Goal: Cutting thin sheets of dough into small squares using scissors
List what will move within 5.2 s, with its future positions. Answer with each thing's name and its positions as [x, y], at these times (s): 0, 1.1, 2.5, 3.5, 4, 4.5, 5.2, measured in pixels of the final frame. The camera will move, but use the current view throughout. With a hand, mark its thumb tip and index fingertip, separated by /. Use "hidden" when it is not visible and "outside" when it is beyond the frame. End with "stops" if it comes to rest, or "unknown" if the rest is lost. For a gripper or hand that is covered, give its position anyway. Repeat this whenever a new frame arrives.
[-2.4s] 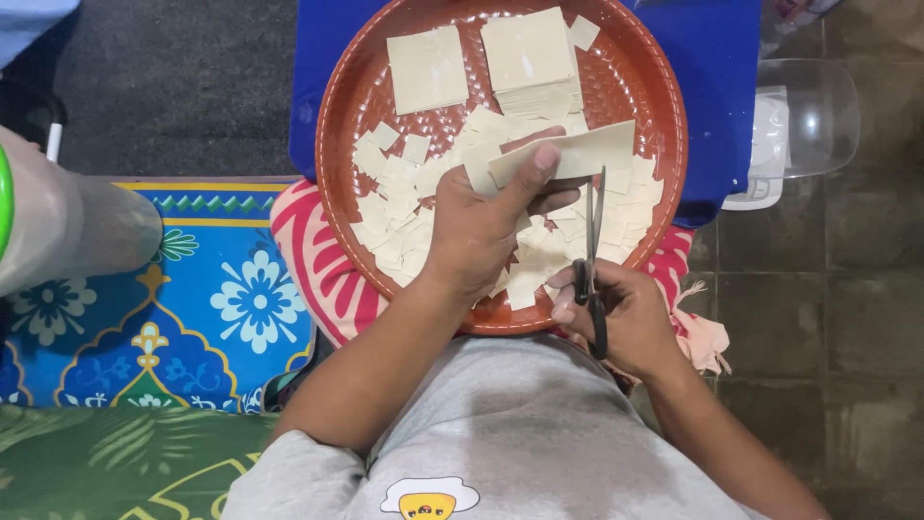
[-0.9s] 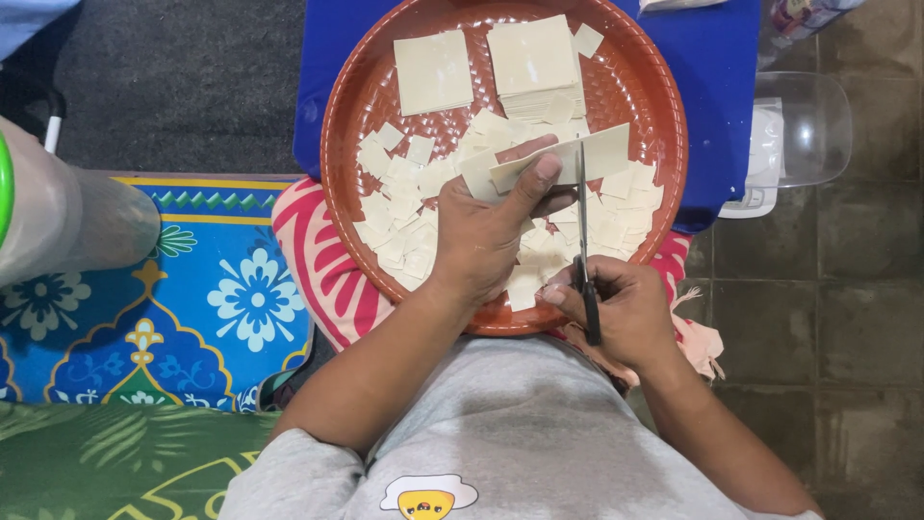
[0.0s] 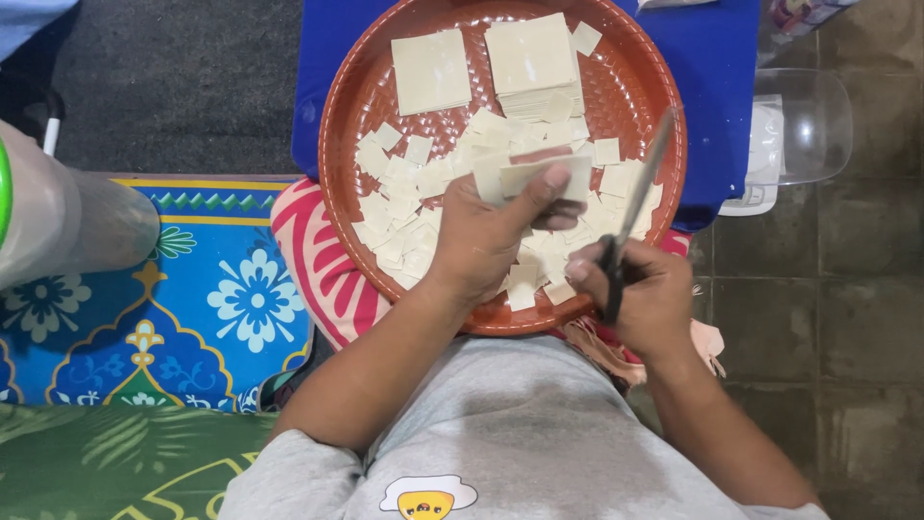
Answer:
black-handled scissors: [622, 238] [618, 256] [590, 249] [606, 230] [657, 207] [653, 196] [586, 253]
strips of thin dough: [531, 176] [522, 146] [545, 146] [544, 218] [547, 211] [534, 203] [557, 114]
left hand: [565, 173]/[564, 156] [522, 153]/[515, 141] [563, 154]/[557, 142] [514, 172]/[585, 150] [545, 194]/[579, 168] [537, 217]/[544, 192] [542, 140]/[554, 102]
right hand: [569, 268]/[582, 259] [578, 303]/[584, 267] [554, 294]/[569, 288] [550, 273]/[561, 265] [591, 242]/[602, 234] [590, 238]/[608, 231] [546, 300]/[551, 282]

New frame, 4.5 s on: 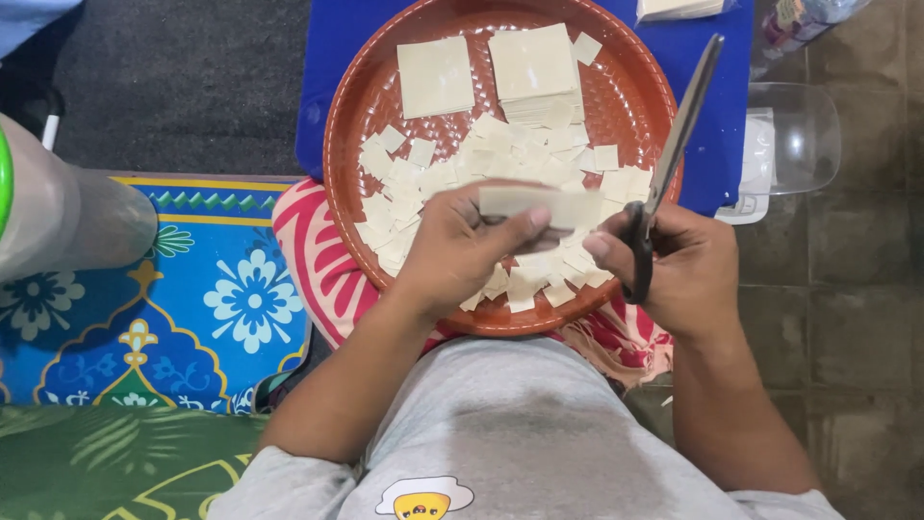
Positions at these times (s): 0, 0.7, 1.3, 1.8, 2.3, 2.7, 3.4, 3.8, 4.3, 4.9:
black-handled scissors: [654, 199] [587, 255] [586, 247] [589, 244] [578, 251] [564, 254] [569, 255] [570, 254] [605, 244] [699, 224]
strips of thin dough: [537, 205] [563, 116] [567, 130] [536, 132] [527, 114] [538, 103] [552, 137] [555, 146] hidden hidden
left hand: [540, 218]/[547, 194] [548, 141]/[559, 104] [560, 159]/[569, 130] [556, 153]/[569, 127] [531, 131]/[529, 96] [514, 125]/[547, 105] [526, 147]/[555, 153] [540, 160]/[564, 136] [467, 111]/[449, 71] [478, 238]/[463, 182]
right hand: [592, 241]/[609, 234] [547, 301]/[552, 284] [549, 296]/[557, 289] [555, 287]/[566, 288] [547, 294]/[553, 294] [537, 299]/[543, 299] [542, 303]/[547, 296] [541, 303]/[551, 302] [571, 278]/[573, 279] [656, 213]/[666, 217]

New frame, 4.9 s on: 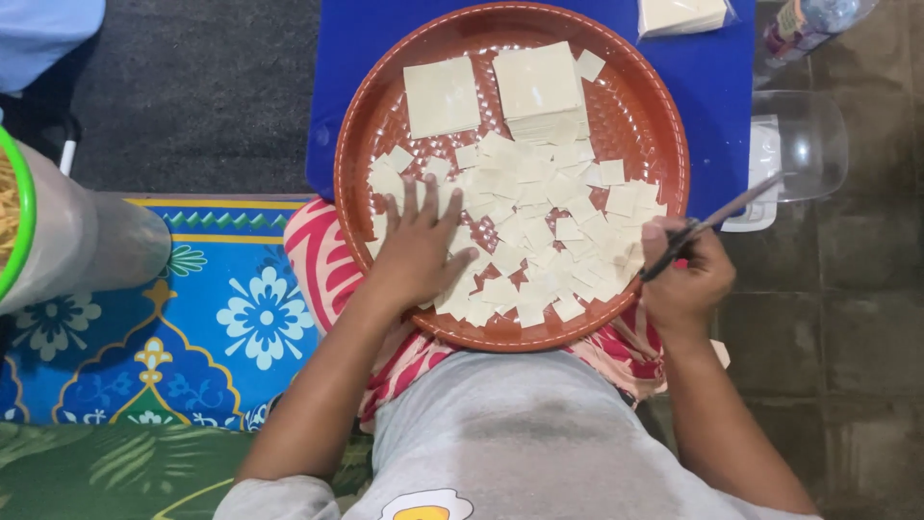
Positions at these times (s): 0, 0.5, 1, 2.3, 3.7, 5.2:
black-handled scissors: [690, 234] [727, 279] [725, 274] [712, 270] [588, 360] [537, 322]
square sheet of thin dough: [442, 97] [442, 97] [442, 97] [462, 69] [566, 238] [489, 271]
left hand: [473, 251]/[458, 195] [466, 205]/[471, 173] [449, 123]/[477, 83] [463, 113]/[464, 96] [491, 208]/[523, 162] [462, 189]/[574, 169]
right hand: [648, 224]/[658, 227] [672, 238]/[665, 244] [679, 261]/[686, 257] [663, 266]/[674, 261] [554, 409]/[560, 369] [514, 366]/[519, 363]

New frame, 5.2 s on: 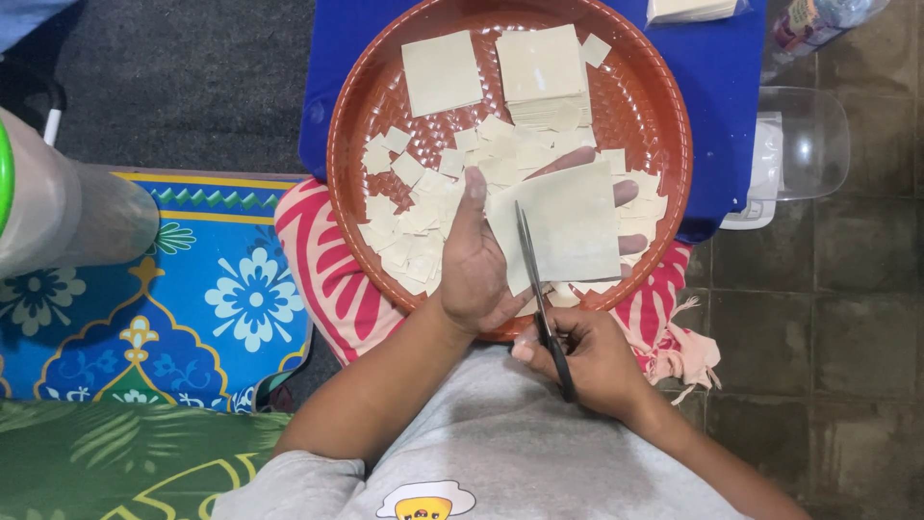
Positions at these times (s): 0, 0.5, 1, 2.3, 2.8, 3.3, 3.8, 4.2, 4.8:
black-handled scissors: [543, 309] [540, 306] [547, 297] [553, 312] [557, 305] [559, 302] [563, 301] [563, 308] [563, 308]
square sheet of thin dough: [557, 225] [555, 222] [557, 213] [535, 146] [562, 166] [571, 177] [574, 165] [565, 163] [565, 172]
left hand: [475, 168]/[590, 151] [482, 171]/[586, 154] [475, 155]/[583, 137] [436, 92]/[556, 58] [469, 103]/[587, 77] [491, 123]/[598, 104] [477, 102]/[594, 71] [465, 103]/[582, 67] [471, 106]/[579, 77]
right hand: [519, 353]/[523, 350] [519, 346]/[524, 350] [527, 338]/[542, 352] [531, 358]/[540, 356] [536, 352]/[536, 351] [540, 344]/[539, 346] [541, 350]/[541, 340] stops

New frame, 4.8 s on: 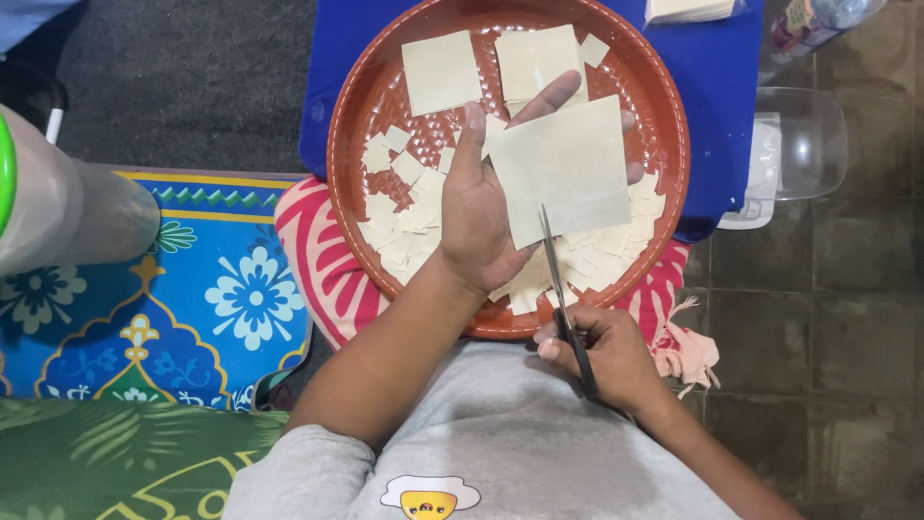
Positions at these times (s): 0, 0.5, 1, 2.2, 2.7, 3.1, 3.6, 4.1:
square sheet of thin dough: [563, 170] [563, 167] [562, 170] [561, 190] [571, 212] [573, 213] [573, 212] [592, 230]
left hand: [470, 106]/[577, 77] [471, 99]/[579, 72] [460, 109]/[581, 75] [480, 135]/[581, 102] [487, 157]/[589, 132] [486, 160]/[587, 131] [494, 180]/[561, 124] [517, 200]/[572, 137]

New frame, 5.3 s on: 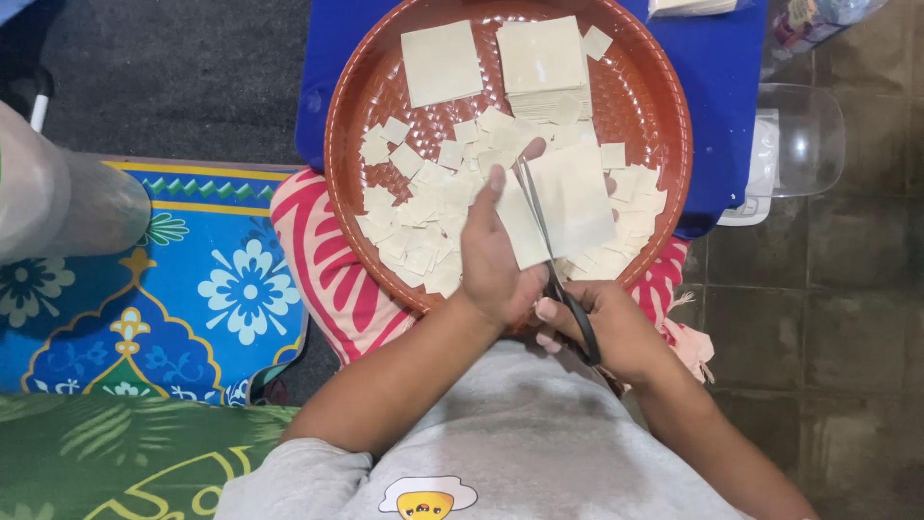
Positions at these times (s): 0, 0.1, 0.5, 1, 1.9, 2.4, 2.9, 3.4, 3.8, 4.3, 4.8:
black-handled scissors: [552, 269] [552, 266] [576, 295] [567, 297] [566, 296] [570, 296] [573, 296] [578, 294] [589, 294] [591, 290] [566, 274]
square sheet of thin dough: [557, 202] [547, 194] [501, 129] [506, 145] [528, 178] [532, 179] [536, 179] [548, 191] [565, 210] [570, 226] [526, 204]
left hand: [497, 174]/[542, 137] [481, 168]/[531, 136] [458, 114]/[494, 59] [478, 141]/[500, 80] [509, 176]/[533, 117] [513, 178]/[539, 118] [511, 179]/[542, 115] [523, 191]/[558, 139] [546, 213]/[581, 156] [546, 226]/[583, 176] [509, 187]/[520, 178]
right hand: [536, 304]/[545, 326] [540, 304]/[546, 319] [551, 344]/[553, 328] [548, 349]/[549, 334] [545, 349]/[547, 332] [547, 351]/[548, 333] [549, 353]/[552, 336] [552, 352]/[554, 333] [559, 349]/[562, 330] [561, 345]/[564, 323] [551, 309]/[562, 325]

